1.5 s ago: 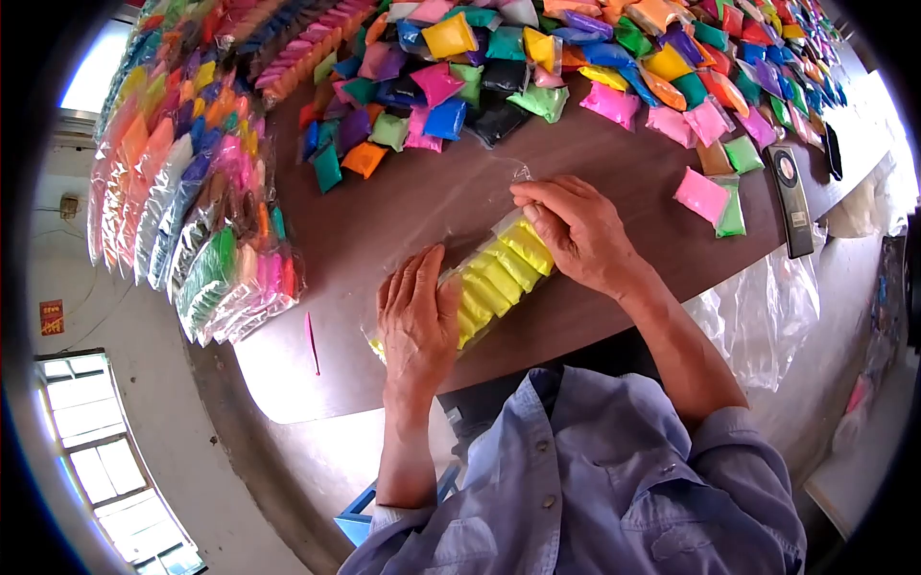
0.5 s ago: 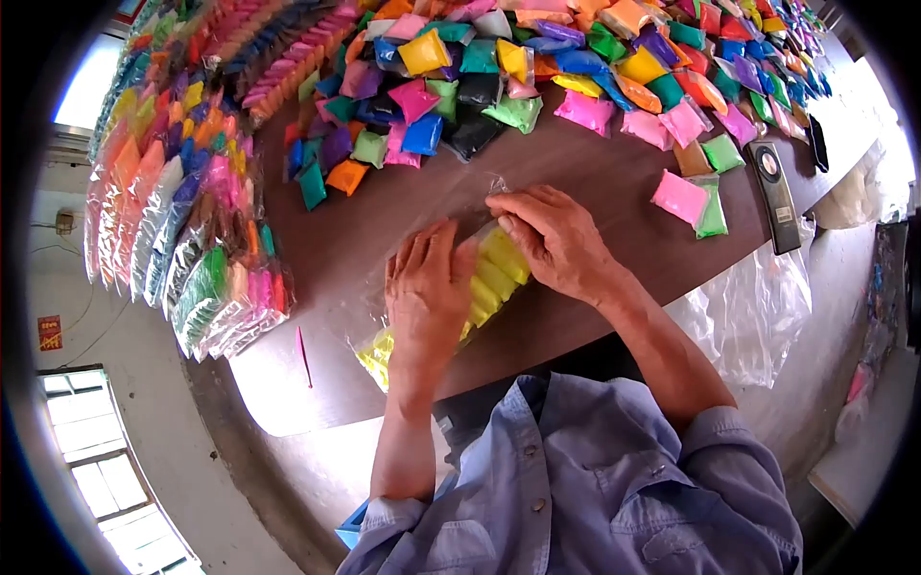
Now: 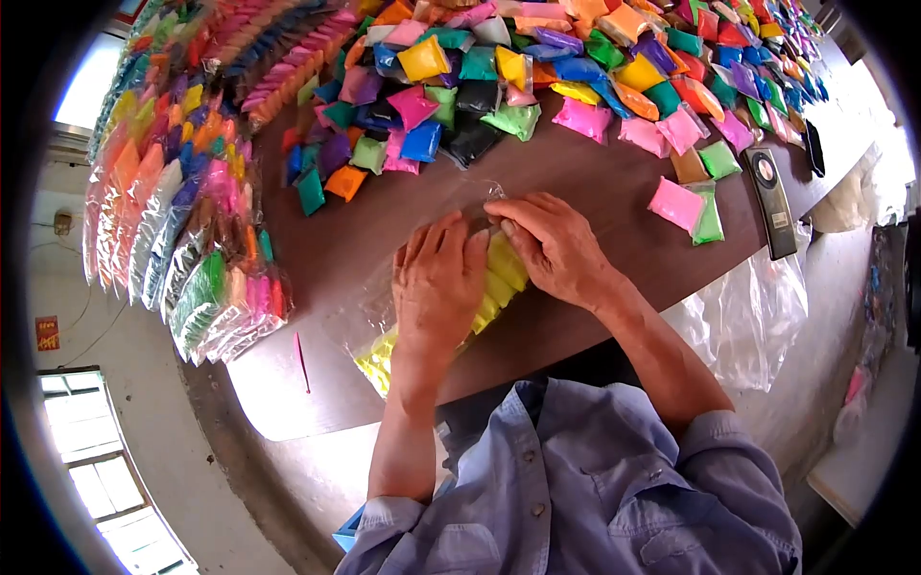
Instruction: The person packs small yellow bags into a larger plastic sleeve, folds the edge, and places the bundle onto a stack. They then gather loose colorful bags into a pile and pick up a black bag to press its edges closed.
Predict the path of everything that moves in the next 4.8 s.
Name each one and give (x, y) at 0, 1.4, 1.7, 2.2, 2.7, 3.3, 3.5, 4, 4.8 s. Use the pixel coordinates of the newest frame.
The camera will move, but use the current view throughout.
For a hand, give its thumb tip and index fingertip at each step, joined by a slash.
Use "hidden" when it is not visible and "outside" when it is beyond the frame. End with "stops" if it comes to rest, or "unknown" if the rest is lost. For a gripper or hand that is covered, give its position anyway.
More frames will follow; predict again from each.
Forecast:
clear plastic sleeve of yellow bags: (449, 305) (448, 312) (448, 312) (445, 319) stops
left hand: (478, 239)/(462, 224) (465, 359)/(413, 295) (445, 372)/(390, 317) (431, 385)/(374, 334) (424, 390)/(370, 345) (412, 397)/(353, 357) (412, 398)/(360, 360) (420, 389)/(372, 353) (442, 373)/(391, 325)

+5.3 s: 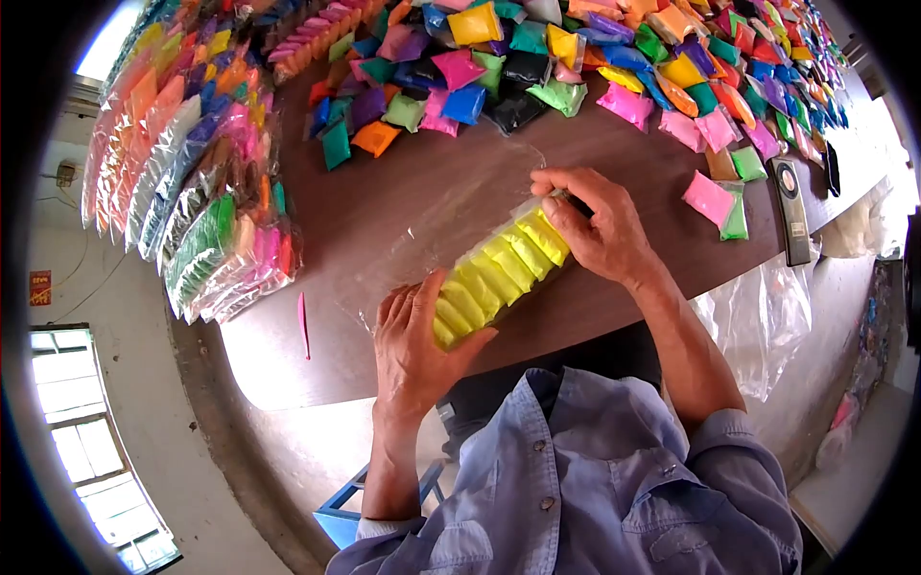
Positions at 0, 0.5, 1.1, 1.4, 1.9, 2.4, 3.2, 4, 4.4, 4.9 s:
clear plastic sleeve of yellow bags: (476, 285) (478, 283) (476, 285) (480, 289) (471, 293) (454, 307) (459, 310) (466, 310) stops
left hand: (482, 334)/(435, 274) (503, 321)/(462, 253) (535, 298)/(492, 225) (552, 279)/(514, 210) (554, 258)/(523, 198) (499, 337)/(439, 277) (480, 341)/(439, 280) (433, 319)/(424, 306) (421, 310)/(421, 303) (405, 321)/(403, 310)
right hand: (549, 203)/(540, 177) (549, 209)/(540, 181) (552, 204)/(538, 179) (559, 196)/(543, 177) (564, 191)/(545, 176) (514, 296)/(489, 243) (489, 283)/(488, 257) (449, 297)/(448, 282) (452, 291)/(453, 281) (439, 306)/(420, 293)

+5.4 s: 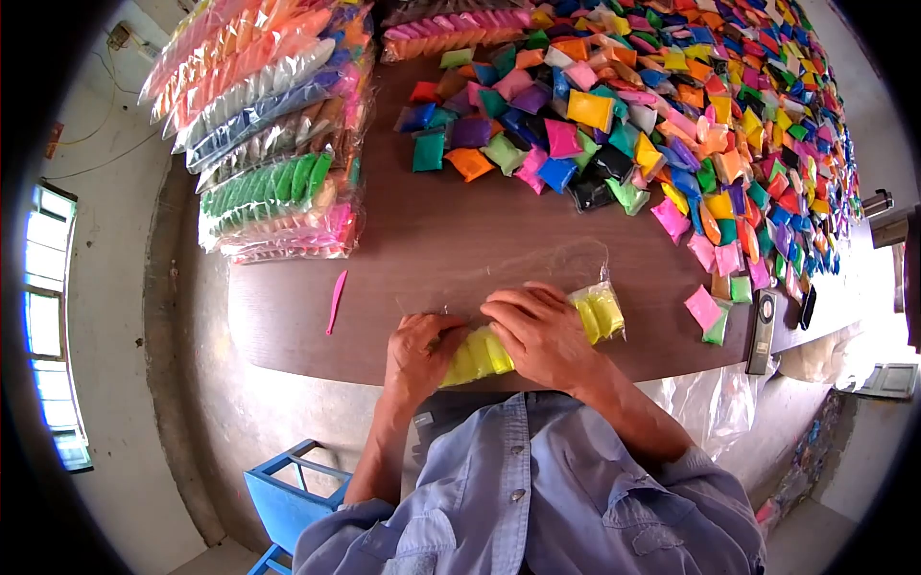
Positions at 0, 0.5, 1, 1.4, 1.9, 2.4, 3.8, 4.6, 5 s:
clear plastic sleeve of yellow bags: (515, 342) (514, 342) (518, 339) (517, 333) (513, 315) (511, 310) (499, 311) (506, 314) (475, 322)
left hand: (456, 331)/(459, 322) (457, 334)/(461, 323) (499, 376)/(480, 329) (490, 366)/(478, 322) (483, 335)/(473, 311) (476, 314)/(459, 304) (452, 317)/(434, 285) (429, 324)/(411, 295) (389, 310)/(369, 287)
right hand: (497, 326)/(488, 310) (526, 366)/(522, 321) (525, 363)/(521, 319) (524, 353)/(518, 308) (513, 323)/(526, 298) (505, 306)/(528, 294) (521, 322)/(532, 283) (556, 305)/(561, 283) (565, 316)/(553, 286)

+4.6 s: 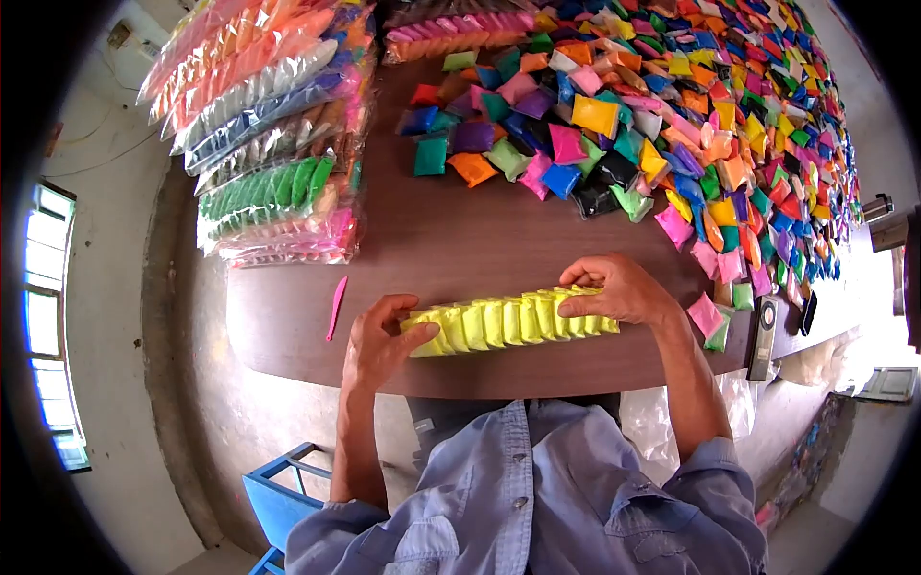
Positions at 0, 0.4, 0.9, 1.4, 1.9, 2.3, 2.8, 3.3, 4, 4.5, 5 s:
clear plastic sleeve of yellow bags: (509, 322) (479, 330) (277, 248) (252, 181) stops
left hand: (431, 331)/(412, 302) (391, 318)/(371, 293) (188, 244)/(180, 234) (187, 184)/(184, 180) (189, 183)/(190, 180) (173, 217)/(172, 212) (448, 312)/(442, 287) (477, 302)/(471, 279) stops
right hand: (560, 313)/(564, 290) (570, 324)/(557, 294) (355, 216)/(356, 188) (287, 149)/(307, 136) (284, 149)/(324, 141) (377, 172)/(388, 163) (564, 297)/(570, 280) (591, 315)/(597, 299) (590, 317)/(595, 303) (595, 313)/(602, 298) (669, 171)/(683, 164)

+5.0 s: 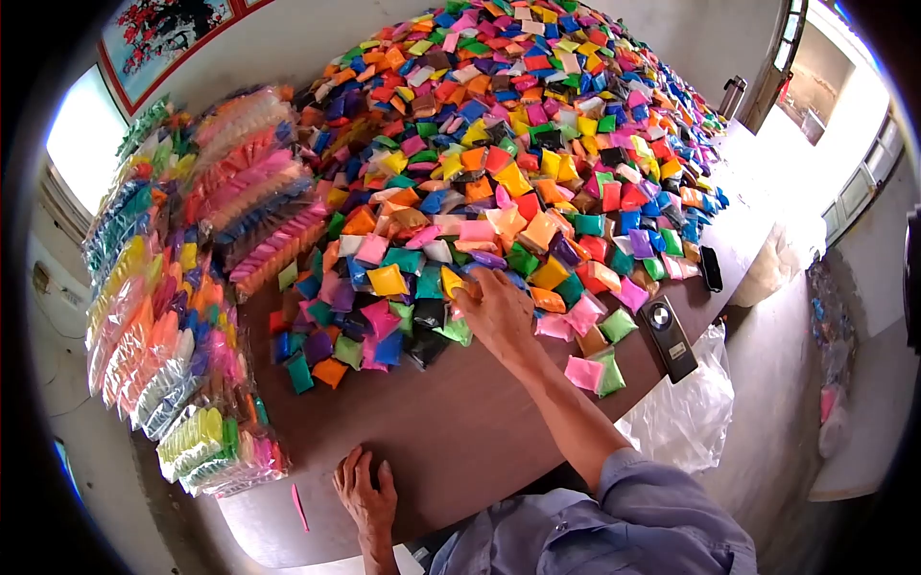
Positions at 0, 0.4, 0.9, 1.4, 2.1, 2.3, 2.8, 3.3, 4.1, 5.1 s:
small golden yellow bag: (453, 282) (450, 284) (463, 380) (430, 450) (427, 445) (433, 444) (433, 435) (471, 346) (517, 248) hidden
bunch of loose colorful bags: (370, 316) (370, 316) (370, 316) (370, 316) (370, 316) (370, 316) (370, 316) (375, 317) (466, 225) (470, 243)
left hand: (382, 467)/(367, 455) (382, 468)/(368, 457) (381, 467)/(369, 455) (426, 466)/(409, 446) (430, 461)/(416, 447) (428, 461)/(417, 446) (417, 448)/(406, 435) (316, 299)/(280, 304) (518, 187)/(482, 152) (375, 202)/(355, 204)
right hand: (464, 290)/(474, 274) (463, 296)/(467, 288) (478, 377)/(477, 377) (445, 445)/(440, 437) (436, 453)/(428, 432) (440, 453)/(433, 435) (436, 443)/(432, 418) (475, 343)/(496, 306) (531, 207)/(542, 195) (523, 310)/(563, 249)

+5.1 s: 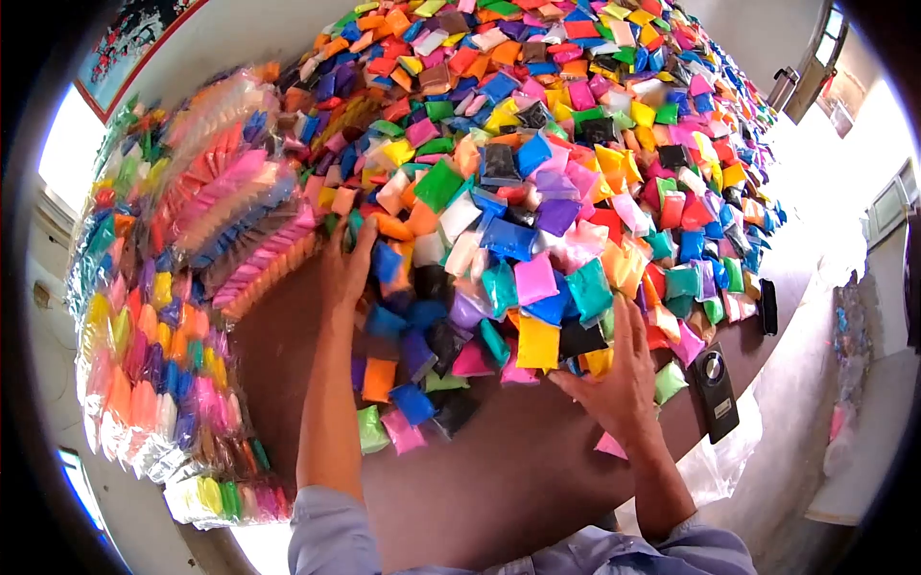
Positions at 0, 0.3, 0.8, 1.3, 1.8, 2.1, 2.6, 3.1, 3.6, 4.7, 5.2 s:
bunch of loose colorful bags: (497, 273) (517, 243) (563, 263) (531, 312) (518, 298) (537, 255) (523, 254) stops
small teal bag: hidden hidden hidden (522, 436) (522, 436) (522, 436) (522, 436) (472, 300) (441, 411) (443, 392) (443, 392)
small black bag: hidden hidden (454, 417) (454, 417) (481, 368) (419, 314) (419, 314) (419, 314) (419, 314) (407, 299) (395, 334)
left hand: (370, 220)/(347, 215) (424, 176)/(421, 174) (579, 295)/(561, 232) (377, 448)/(327, 407) (452, 358)/(402, 303) (476, 193)/(426, 164) (510, 456)/(488, 411) (478, 328)/(473, 292) (455, 424)/(437, 396) (417, 328)/(386, 304) (396, 373)/(382, 362)
right hand: (562, 373)/(620, 299) (555, 330)/(615, 251) (602, 293)/(631, 234) (601, 396)/(648, 333) (605, 426)/(630, 390) (595, 439)/(609, 419) (553, 485)/(555, 475) (563, 479)/(559, 473) (556, 485)/(550, 481) stops

